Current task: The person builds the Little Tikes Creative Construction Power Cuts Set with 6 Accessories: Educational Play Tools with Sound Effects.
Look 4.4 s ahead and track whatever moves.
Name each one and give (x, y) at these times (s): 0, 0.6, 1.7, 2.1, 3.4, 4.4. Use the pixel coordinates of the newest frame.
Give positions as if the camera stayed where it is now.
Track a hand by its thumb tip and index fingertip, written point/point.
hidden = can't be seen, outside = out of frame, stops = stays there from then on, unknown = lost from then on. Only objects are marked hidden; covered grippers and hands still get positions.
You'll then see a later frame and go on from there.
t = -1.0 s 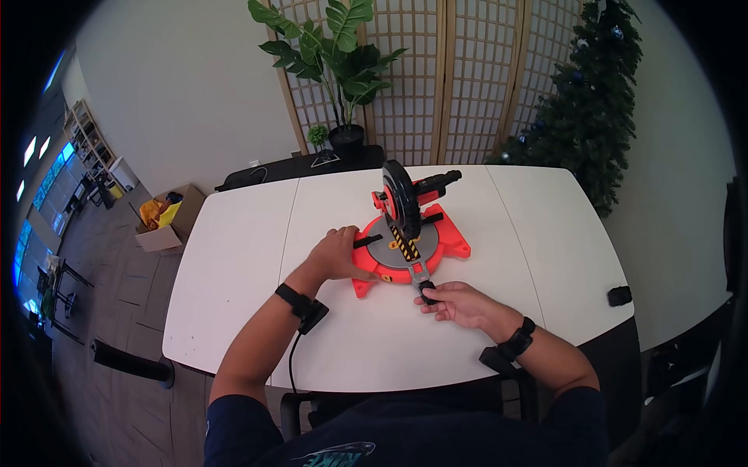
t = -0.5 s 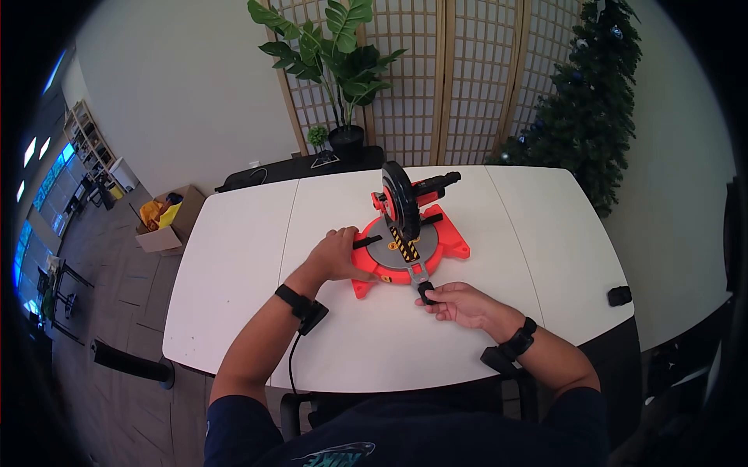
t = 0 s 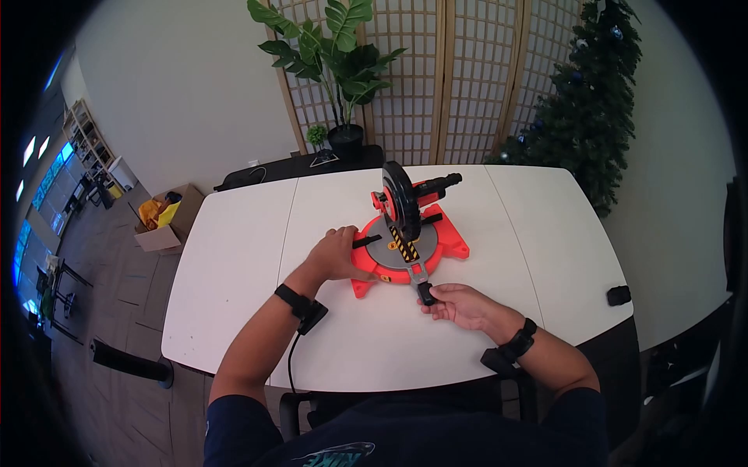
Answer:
right hand: (432, 284)/(421, 292) (426, 290)/(422, 295) (425, 280)/(420, 287) (427, 281)/(422, 289) (419, 302)/(425, 307) (450, 257)/(439, 212)

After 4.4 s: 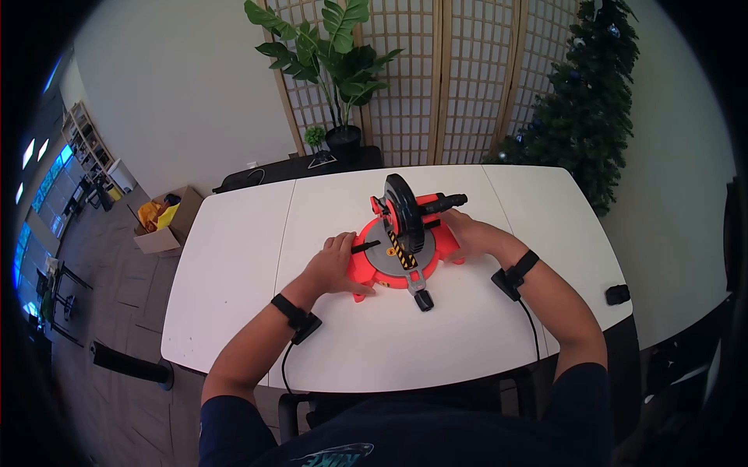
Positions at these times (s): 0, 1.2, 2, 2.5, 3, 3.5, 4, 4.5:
orange toy miter saw: (400, 244) (402, 248) (404, 266) stops
black knob handle: (424, 300) (421, 306) (409, 332) stops
left hand: (369, 291)/(352, 231) (368, 287)/(352, 232) (360, 303)/(358, 236) (348, 299)/(341, 241) (280, 285)/(273, 253) (223, 292)/(212, 268) (213, 318)/(202, 296) (212, 327)/(200, 306)
right hand: (447, 257)/(436, 213) (451, 266)/(426, 222) (453, 292)/(433, 244) (459, 293)/(451, 246) (529, 259)/(527, 253) (588, 269)/(588, 259) (603, 292)/(617, 275) (614, 308)/(617, 281)

